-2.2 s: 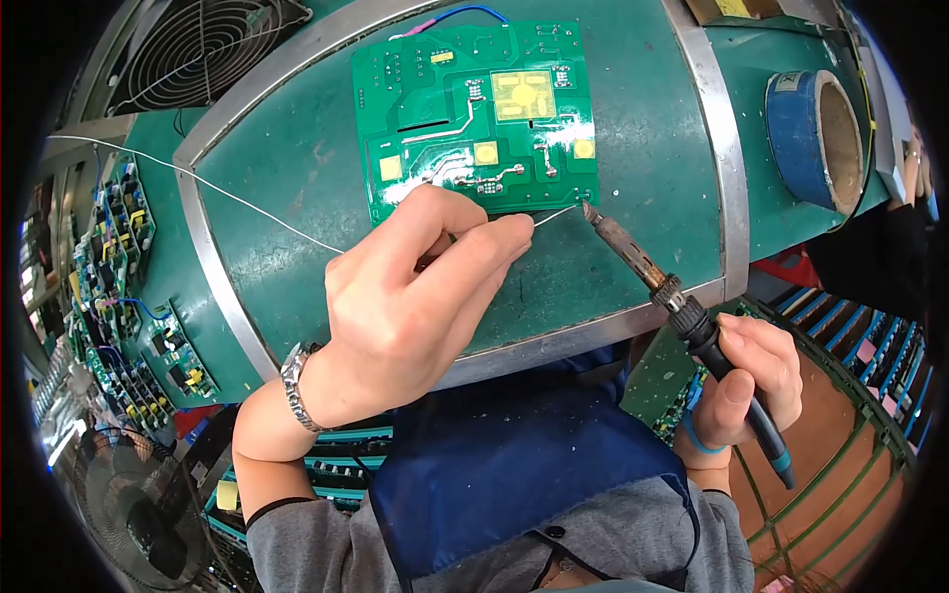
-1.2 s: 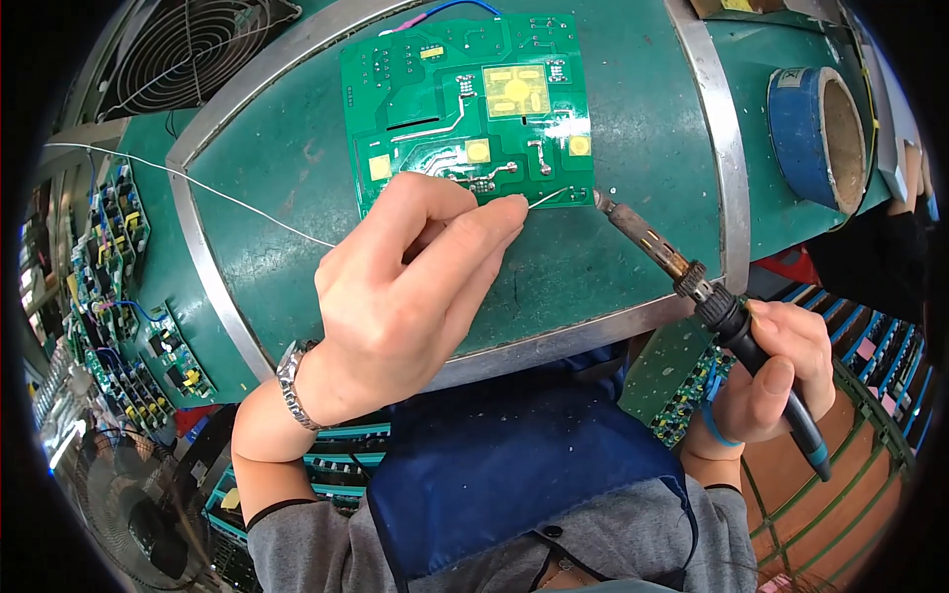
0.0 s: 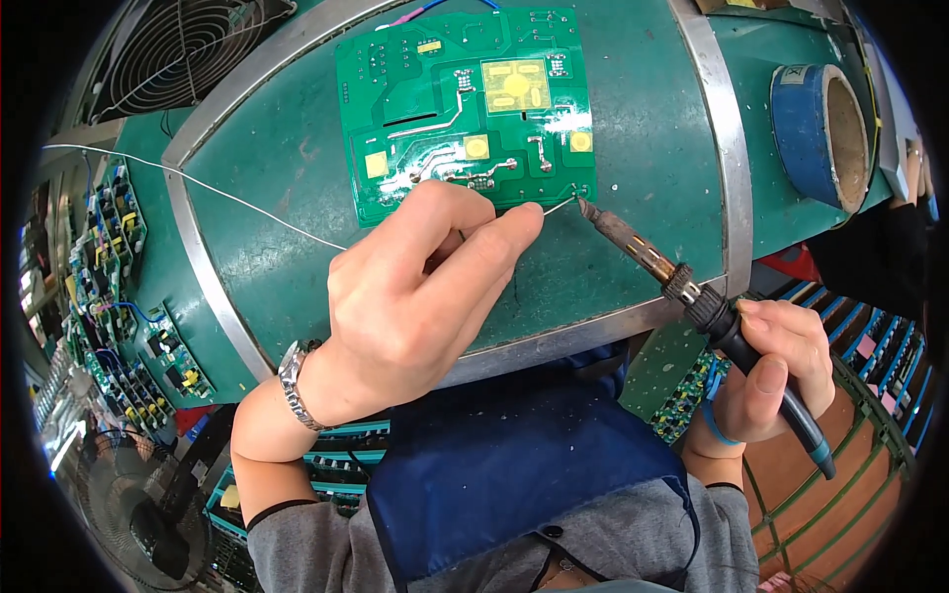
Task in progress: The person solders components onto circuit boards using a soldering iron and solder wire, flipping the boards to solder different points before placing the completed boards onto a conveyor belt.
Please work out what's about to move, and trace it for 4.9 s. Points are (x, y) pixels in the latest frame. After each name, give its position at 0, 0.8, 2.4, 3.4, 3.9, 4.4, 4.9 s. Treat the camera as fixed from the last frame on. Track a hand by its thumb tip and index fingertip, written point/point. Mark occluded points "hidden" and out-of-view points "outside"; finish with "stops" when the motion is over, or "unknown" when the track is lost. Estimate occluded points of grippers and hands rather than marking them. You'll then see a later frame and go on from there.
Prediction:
soldering iron with black handle: (709, 313) (870, 269) (768, 181) (736, 176) (727, 189) (731, 203) (783, 180)
length of silver solder wire: hidden (167, 223) (147, 243) (147, 243) (147, 243) (149, 279) (336, 127)
green circuit board with blue lead: (172, 353) (172, 353) (172, 353) (180, 365) (468, 195) stops
right hand: (759, 369)/(750, 320) (885, 315)/(885, 290) (811, 251)/(790, 197) (789, 210)/(747, 159) (780, 237)/(734, 172) (774, 271)/(727, 188) (820, 261)/(788, 179)

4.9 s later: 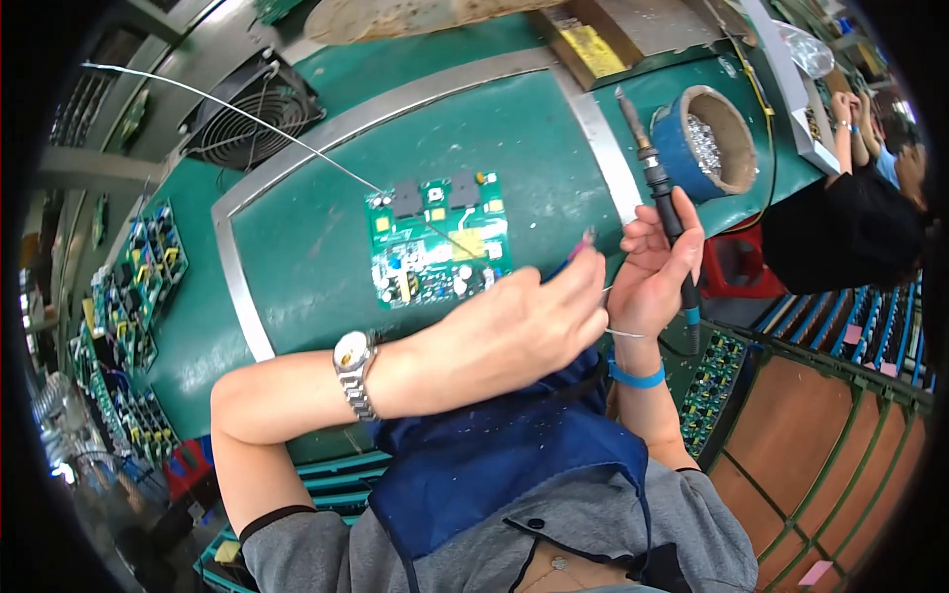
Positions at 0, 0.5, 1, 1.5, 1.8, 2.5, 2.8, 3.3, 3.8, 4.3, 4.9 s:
soldering iron with black handle: (660, 190) (633, 248) (574, 271) (564, 264) (561, 265) (603, 267) (593, 273) (543, 258) (563, 271) (557, 280) (581, 286)
length of silver solder wire: (371, 185) (269, 312) (249, 264) (264, 259) (267, 258) (264, 259) (273, 238) (271, 244) (278, 247) (287, 245) (275, 252)
green circuit board with blue lead: (439, 240) (439, 240) (439, 240) (439, 240) (439, 240) (437, 244) (418, 217) (418, 217) (418, 217) (418, 217) (410, 219)
left hand: (554, 320)/(558, 304) (434, 348)/(450, 327) (408, 286)/(416, 262) (420, 280)/(431, 256) (422, 278)/(434, 254) (409, 311)/(403, 257) (388, 270)/(394, 243) (402, 263)/(413, 238) (410, 273)/(421, 253) (422, 277)/(434, 249) (391, 284)/(395, 252)
right hand: (704, 235)/(669, 189) (669, 296)/(663, 241) (601, 277)/(592, 257) (589, 271)/(579, 250) (587, 274)/(577, 251) (641, 277)/(625, 249) (637, 282)/(619, 255) (567, 265)/(557, 242) (589, 277)/(585, 259) (577, 293)/(572, 268) (616, 306)/(615, 278)

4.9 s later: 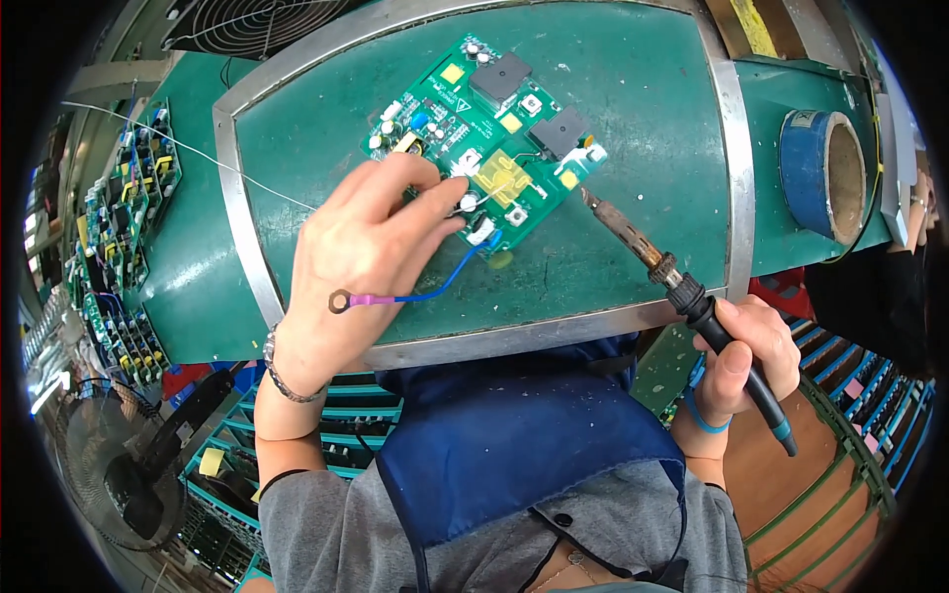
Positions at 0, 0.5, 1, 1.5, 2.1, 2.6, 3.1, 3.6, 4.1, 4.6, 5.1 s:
soldering iron with black handle: (690, 298) (647, 287) (650, 298) (644, 281) (588, 264) (653, 283) (842, 290) (716, 332) (616, 268) (609, 260) (648, 266)
length of silver solder wire: (274, 191) (284, 206) (290, 203) (243, 237) (256, 213) (265, 201) (207, 179) (239, 284) (253, 216) (255, 210) (179, 177)
left hand: (444, 226)/(458, 187) (463, 231)/(494, 206) (461, 242)/(487, 202) (407, 233)/(425, 205) (411, 208)/(435, 181) (442, 226)/(451, 192) (341, 190)/(339, 160) (414, 276)/(423, 258) (407, 223)/(420, 207) (410, 221)/(425, 203) (312, 195)/(316, 168)
right hand: (725, 343)/(727, 301) (679, 326)/(685, 280) (671, 327)/(678, 297) (676, 316)/(679, 279) (614, 292)/(613, 258) (695, 335)/(697, 285) (849, 326)/(852, 309) (756, 403)/(757, 340) (651, 293)/(644, 263) (648, 290)/(635, 251) (696, 305)/(680, 258)

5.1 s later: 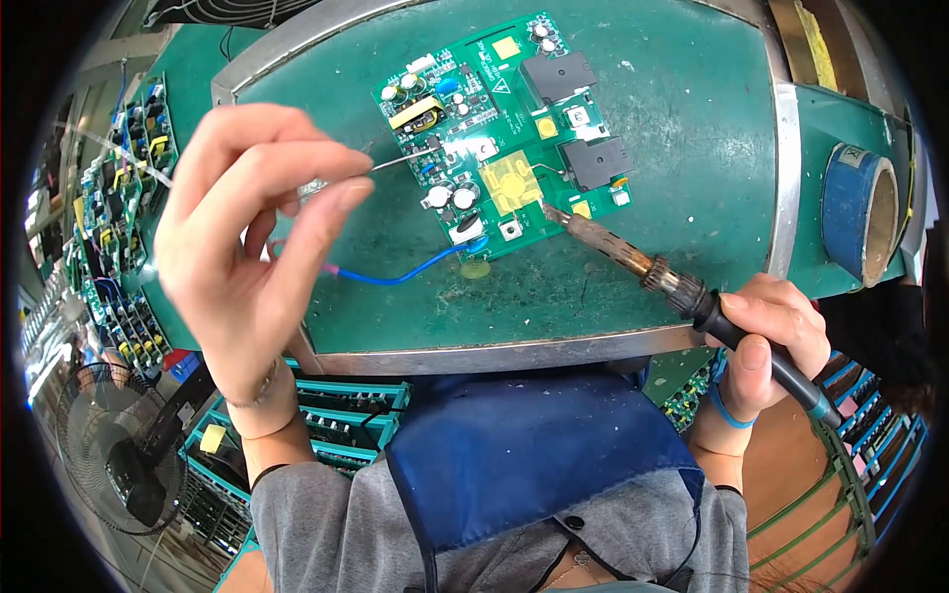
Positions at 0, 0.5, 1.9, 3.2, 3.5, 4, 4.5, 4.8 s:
soldering iron with black handle: (695, 301) (733, 337) (758, 327) (718, 273) (716, 276) (825, 328) (869, 324) (872, 350)
length of silver solder wire: (166, 179) (231, 101) (244, 120) (325, 62) (331, 66) (299, 53) (277, 285) (191, 222)
green circuit board with blue lead: (504, 133) (509, 134) (508, 211) stops
left hand: (328, 194)/(334, 163) (399, 182)/(432, 149) (485, 102)/(489, 90) (539, 130)/(548, 116) (547, 130)/(553, 120) (549, 93)/(544, 81) (485, 409)/(506, 397) (403, 256)/(404, 246)
right hand: (738, 351)/(727, 296) (778, 393)/(767, 341) (797, 396)/(793, 334) (781, 336)/(759, 280) (777, 339)/(759, 277) (858, 400)/(849, 340) (879, 361)/(881, 342) (874, 409)/(878, 378)

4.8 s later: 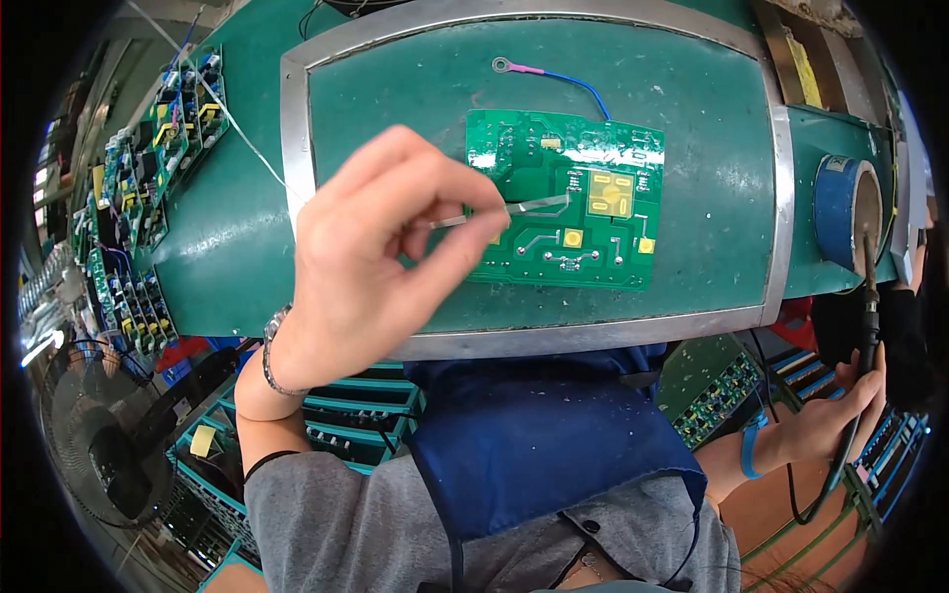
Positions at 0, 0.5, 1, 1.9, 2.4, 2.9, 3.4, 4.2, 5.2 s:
soldering iron with black handle: (869, 326) (690, 317) (670, 307) (656, 321) (643, 332) (623, 326) (623, 332) (695, 318) (671, 331)
length of silver solder wire: (267, 166) (298, 192) (319, 196) (330, 190) (325, 197) (317, 193) (296, 233) (374, 163) (367, 161)
left hand: (474, 231)/(484, 216) (483, 218)/(498, 203) (497, 220)/(519, 199) (499, 232)/(531, 207) (490, 241)/(514, 217) (470, 240)/(489, 216) (452, 295)/(457, 288) (551, 227)/(569, 211) (525, 236)/(555, 215)
right hand: (879, 375)/(878, 351) (728, 377)/(733, 332) (695, 355)/(704, 318) (680, 372)/(692, 335) (666, 382)/(677, 347) (648, 376)/(656, 340) (648, 384)/(658, 343) (727, 364)/(730, 328) (692, 376)/(704, 338)

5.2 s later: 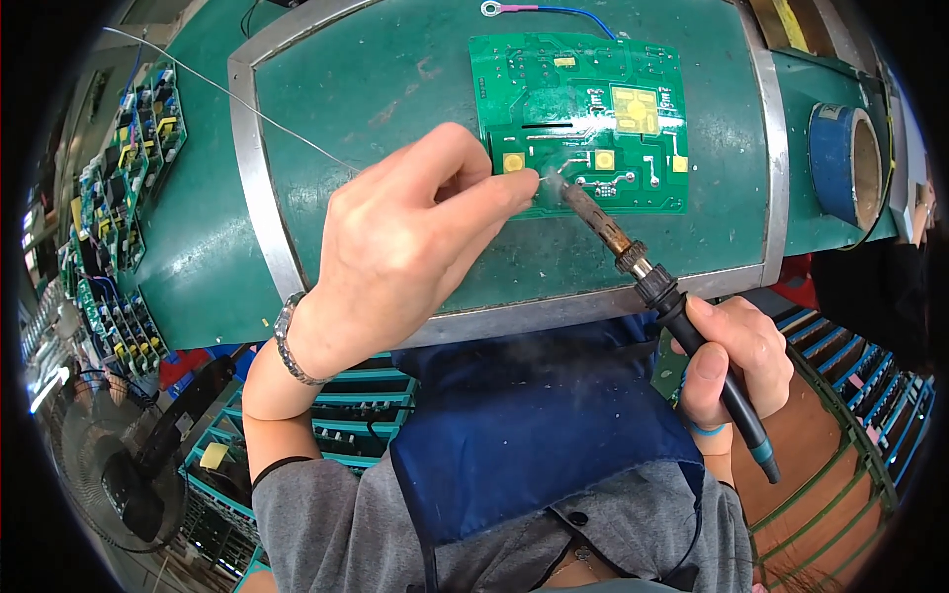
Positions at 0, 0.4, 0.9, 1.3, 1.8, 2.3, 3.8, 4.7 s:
soldering iron with black handle: (663, 295) (651, 306) (685, 299) (682, 298) (681, 317) (689, 300) (711, 297) (742, 290)
length of silver solder wire: (311, 144) (317, 242) (303, 178) (308, 180) (306, 187) (335, 164) (371, 115) (367, 134)
left hand: (491, 202)/(520, 176) (478, 304)/(510, 286) (512, 215)/(537, 196) (510, 219)/(539, 194) (500, 225)/(530, 197) (515, 220)/(566, 191) (538, 201)/(593, 178) (582, 191)/(614, 174)
right hand: (690, 345)/(701, 302) (672, 356)/(685, 321) (713, 349)/(723, 310) (707, 349)/(717, 310) (704, 364)/(715, 326) (715, 351)/(723, 314) (736, 344)/(745, 307) (772, 343)/(769, 301)

